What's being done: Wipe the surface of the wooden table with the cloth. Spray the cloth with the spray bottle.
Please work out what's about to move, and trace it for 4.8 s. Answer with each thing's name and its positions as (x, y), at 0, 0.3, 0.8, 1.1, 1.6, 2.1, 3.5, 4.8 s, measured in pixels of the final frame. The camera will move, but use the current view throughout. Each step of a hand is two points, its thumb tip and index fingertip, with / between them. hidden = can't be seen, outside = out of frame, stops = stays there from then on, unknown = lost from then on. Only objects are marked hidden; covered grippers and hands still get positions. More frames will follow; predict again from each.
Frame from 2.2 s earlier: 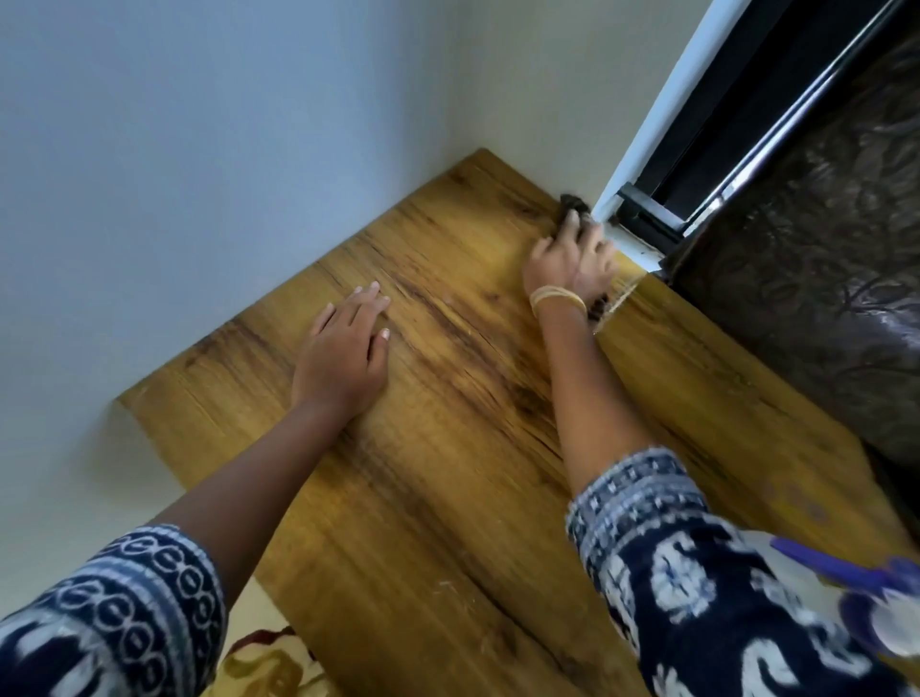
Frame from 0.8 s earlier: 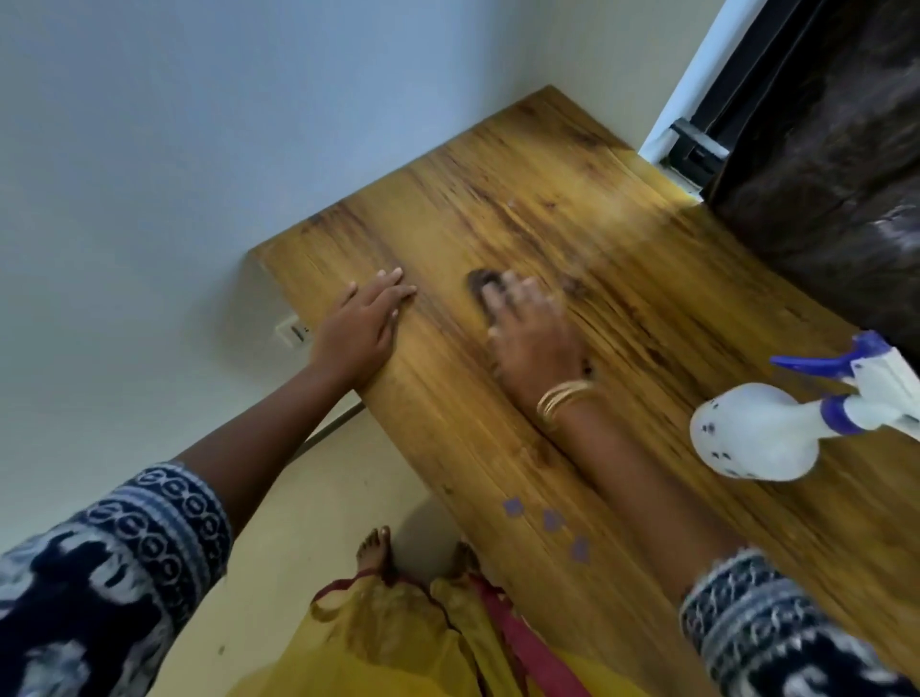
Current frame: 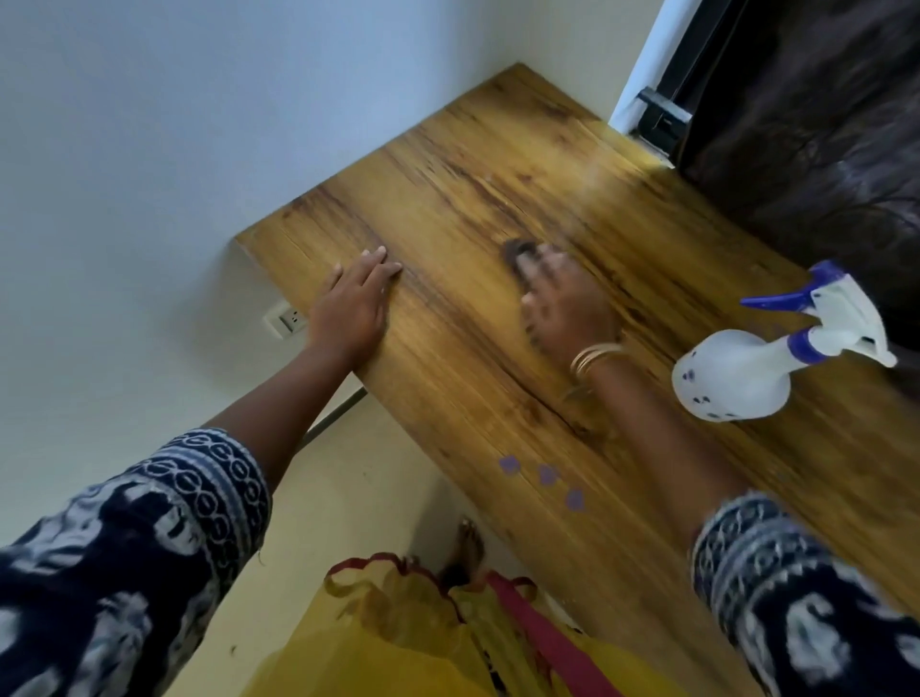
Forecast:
brown and black checked cloth: (549, 287) (559, 278) (608, 245) (697, 223) (666, 204) (595, 226) (503, 363) outside
white spray bottle with blue trigger: (768, 365) (768, 365) (768, 365) (768, 365) (768, 365) (768, 365) (768, 365) (748, 352)
left hand: (384, 288)/(393, 265) (387, 288)/(394, 267) (467, 277)/(476, 263) (481, 278)/(493, 257) (484, 276)/(496, 256) (482, 276)/(494, 256) (380, 380)/(401, 335) (823, 321)/(776, 276)
right hand: (546, 289)/(549, 254) (526, 285)/(538, 247) (592, 248)/(603, 217) (674, 206)/(704, 186) (649, 202)/(669, 178) (565, 230)/(579, 198) (528, 349)/(517, 338) outside

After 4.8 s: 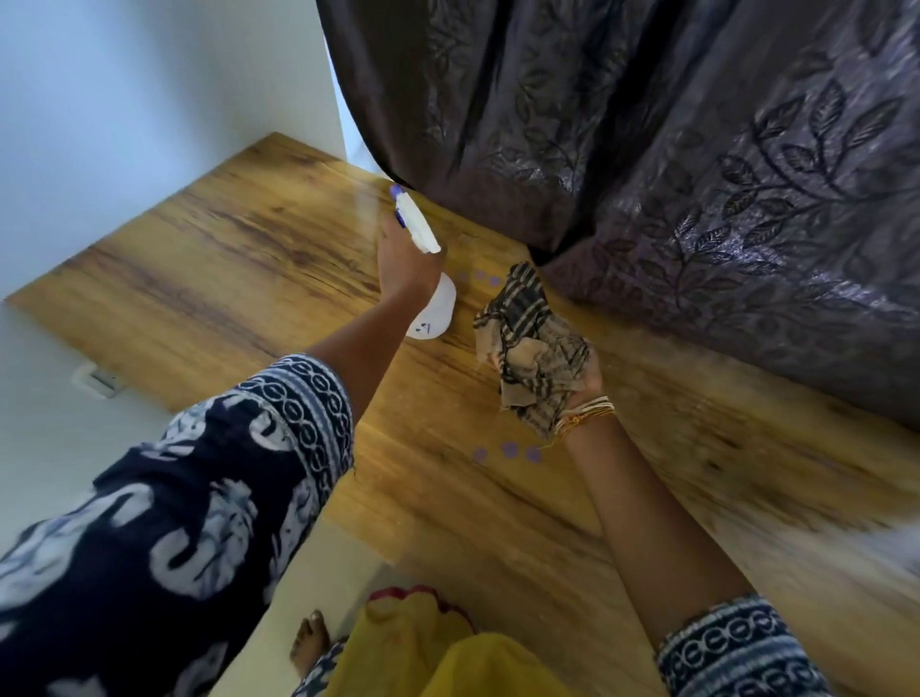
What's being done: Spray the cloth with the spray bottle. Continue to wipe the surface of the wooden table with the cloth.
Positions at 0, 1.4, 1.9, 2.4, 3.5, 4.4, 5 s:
brown and black checked cloth: (529, 348) (505, 320) (504, 311) (490, 301) (372, 251) (363, 293) (409, 344)
white spray bottle with blue trigger: (425, 285) (384, 392) (379, 387) (372, 381) (268, 239) (250, 238) (250, 241)
left hand: (440, 245)/(407, 225) (436, 354)/(440, 367) (424, 348)/(436, 360) (419, 337)/(425, 350) (276, 199)/(277, 194) (261, 273)/(232, 248) (331, 327)/(323, 302)
right hand: (568, 340)/(542, 339) (533, 304)/(495, 299) (533, 294)/(497, 292) (518, 280)/(480, 275) (372, 210)/(370, 226) (389, 262)/(346, 262) (391, 349)/(390, 314)

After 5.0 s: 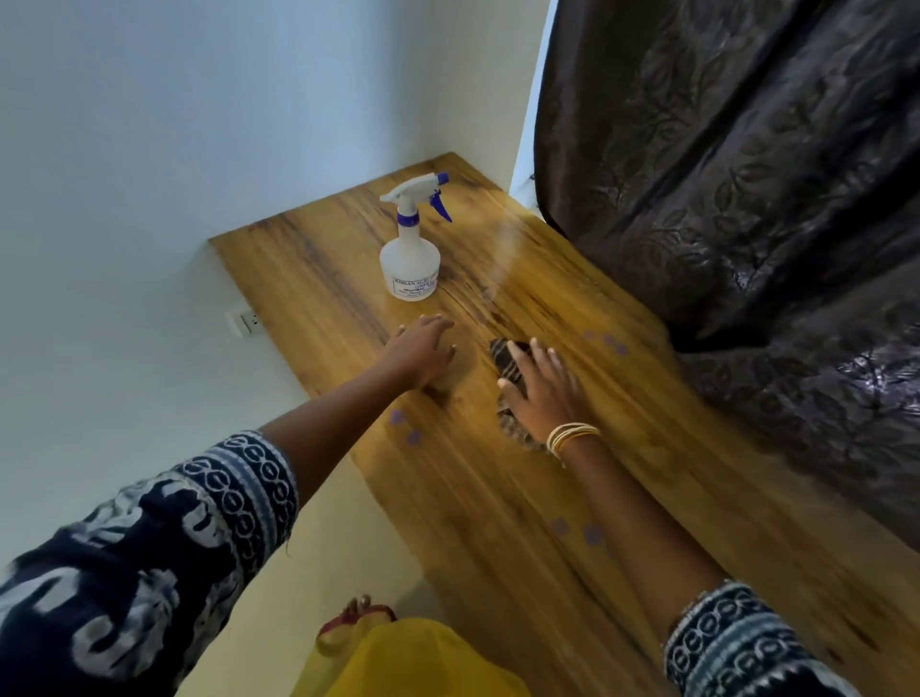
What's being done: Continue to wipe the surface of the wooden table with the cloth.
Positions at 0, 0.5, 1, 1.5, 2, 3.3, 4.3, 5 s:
brown and black checked cloth: (520, 388) (579, 346) (548, 349) (576, 300) (586, 285) (557, 322) (371, 415) (381, 421)
left hand: (455, 348)/(454, 322) (497, 334)/(506, 303) (496, 326)/(507, 302) (495, 325)/(507, 301) (495, 323)/(507, 300) (405, 326)/(413, 315) (323, 375)/(328, 340) (327, 376)/(332, 339)
right hand: (502, 387)/(510, 352) (565, 357)/(559, 330) (537, 367)/(523, 335) (553, 314)/(547, 287) (551, 300)/(549, 273) (534, 327)/(533, 304) (351, 447)/(333, 411) (370, 460)/(355, 417)

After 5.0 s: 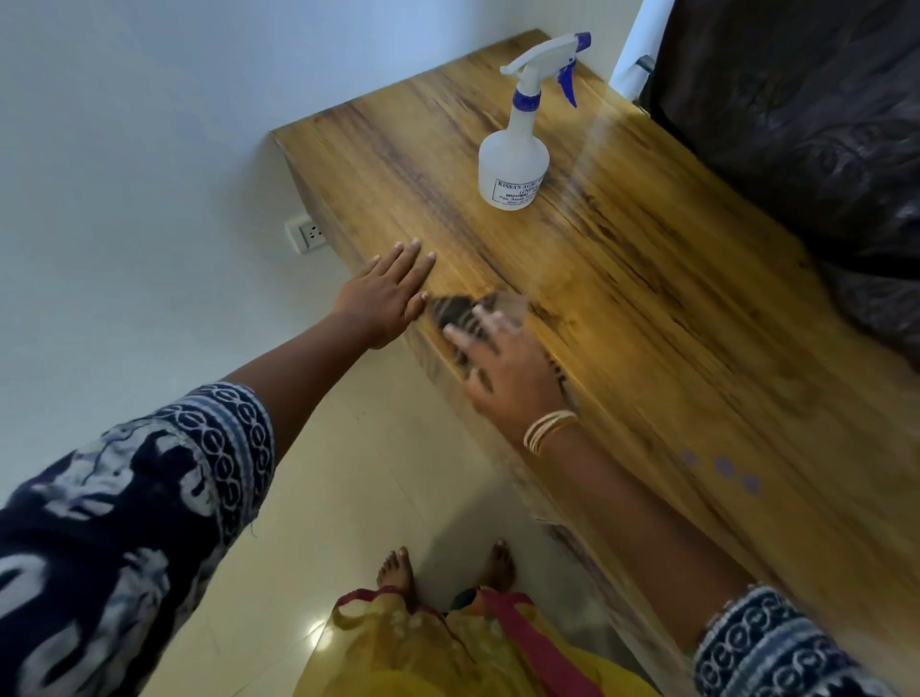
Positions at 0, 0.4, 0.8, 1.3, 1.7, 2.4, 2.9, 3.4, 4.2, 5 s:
brown and black checked cloth: (492, 342) (707, 316) (507, 336) (515, 299) (718, 234) (642, 318) (647, 321) (833, 277) (715, 292) (766, 232)
left hand: (427, 291)/(428, 250) (427, 308)/(433, 266) (428, 310)/(436, 267) (432, 308)/(437, 271) (491, 304)/(483, 266) (561, 326)/(552, 275) (559, 323)/(553, 277) (557, 317)/(551, 274) (551, 317)/(550, 279) (542, 312)/(545, 277)
right hand: (481, 383)/(461, 337) (664, 316)/(683, 288) (521, 356)/(494, 313) (478, 329)/(481, 289) (694, 234)/(702, 209) (652, 325)/(632, 292) (625, 345)/(612, 306) (804, 290)/(805, 259) (706, 308)/(702, 271) (736, 247)/(742, 217)

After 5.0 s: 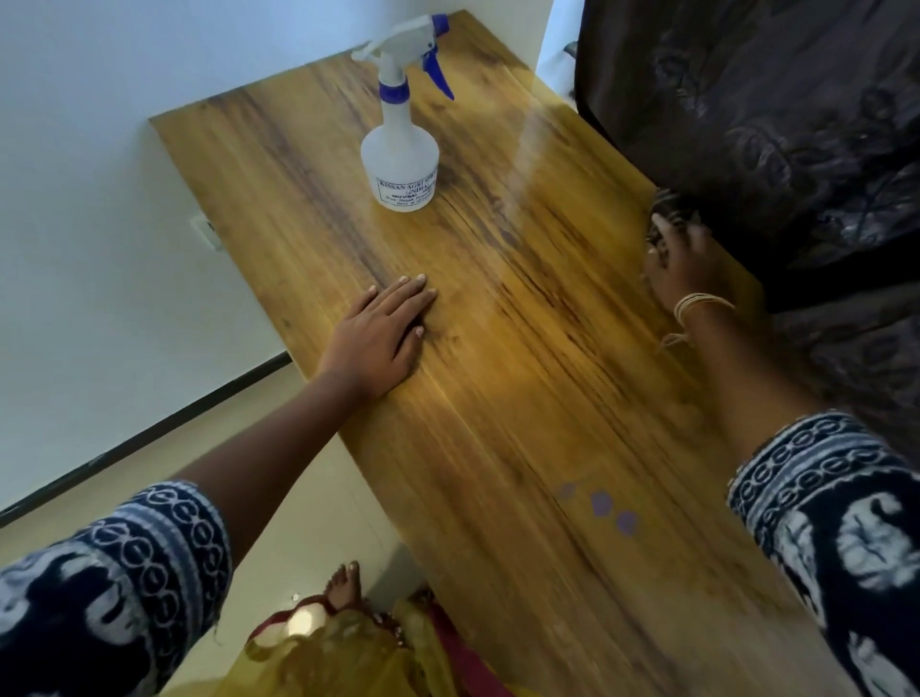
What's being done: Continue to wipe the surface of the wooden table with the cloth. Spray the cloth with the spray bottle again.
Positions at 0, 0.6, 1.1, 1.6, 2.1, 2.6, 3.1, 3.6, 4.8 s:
brown and black checked cloth: (678, 239) (498, 278) (443, 301) (376, 324) (579, 306) (426, 403) (505, 310) (500, 203) (557, 230)
white spray bottle with blue trigger: (398, 142) (398, 142) (398, 142) (398, 142) (398, 142) (398, 142) (398, 142) (403, 144) (410, 224)
left hand: (419, 326)/(429, 286) (366, 334)/(366, 295) (290, 372)/(275, 314) (286, 383)/(275, 313) (280, 389)/(276, 314) (341, 358)/(344, 320) (371, 259)/(364, 222) (413, 125)/(378, 75) (441, 224)/(461, 209)
right hand: (647, 255)/(658, 222) (461, 298)/(460, 262) (421, 322)/(410, 285) (347, 363)/(335, 320) (554, 323)/(554, 287) (420, 429)/(391, 395) (526, 279)/(497, 268) (522, 158)/(500, 156) (590, 212)/(559, 190)

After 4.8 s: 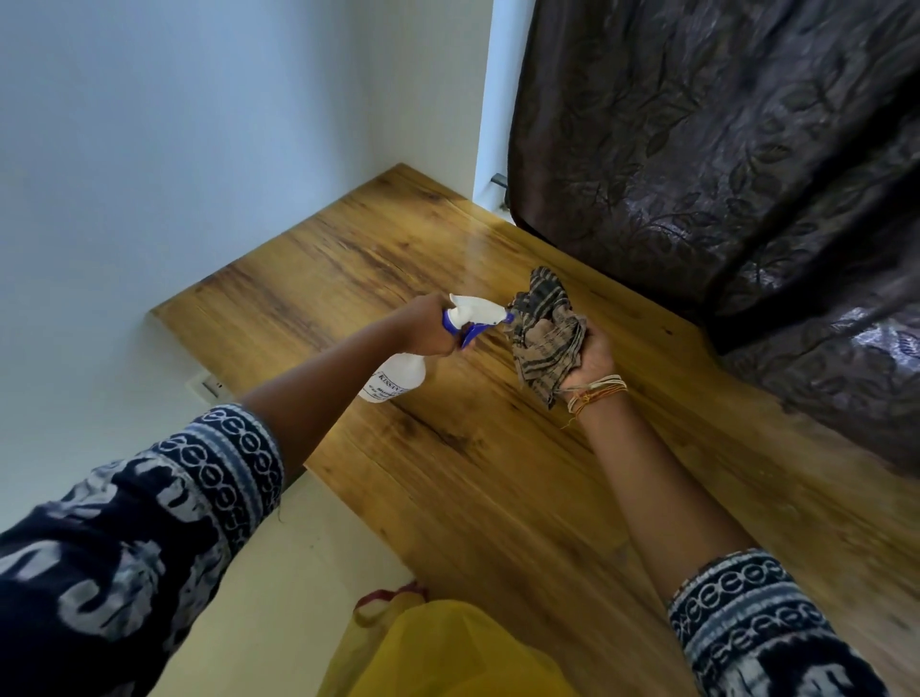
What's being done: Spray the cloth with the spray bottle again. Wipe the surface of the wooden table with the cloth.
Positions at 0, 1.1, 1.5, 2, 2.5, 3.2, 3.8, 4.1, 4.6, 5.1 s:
brown and black checked cloth: (545, 335) (561, 344) (575, 341) (575, 361) (714, 461) (740, 527) (769, 501) (603, 596) (811, 632) outside
white spray bottle with blue trigger: (417, 354) (433, 355) (468, 333) (479, 346) stops
left hand: (448, 350)/(458, 332) (462, 351)/(475, 324) (494, 322)/(516, 296) (507, 352)/(494, 312) (529, 486)/(513, 468) (536, 535)/(533, 483) (528, 535)/(529, 488) (526, 533)/(533, 491) (511, 573)/(517, 516) (510, 572)/(515, 518)
right hand: (566, 316)/(539, 306) (582, 316)/(548, 307) (600, 314)/(569, 304) (600, 341)/(568, 328) (732, 443)/(720, 409) (694, 538)/(687, 497) (738, 510)/(735, 467) (582, 629)/(559, 576) (736, 618)/(756, 567) outside/(696, 644)

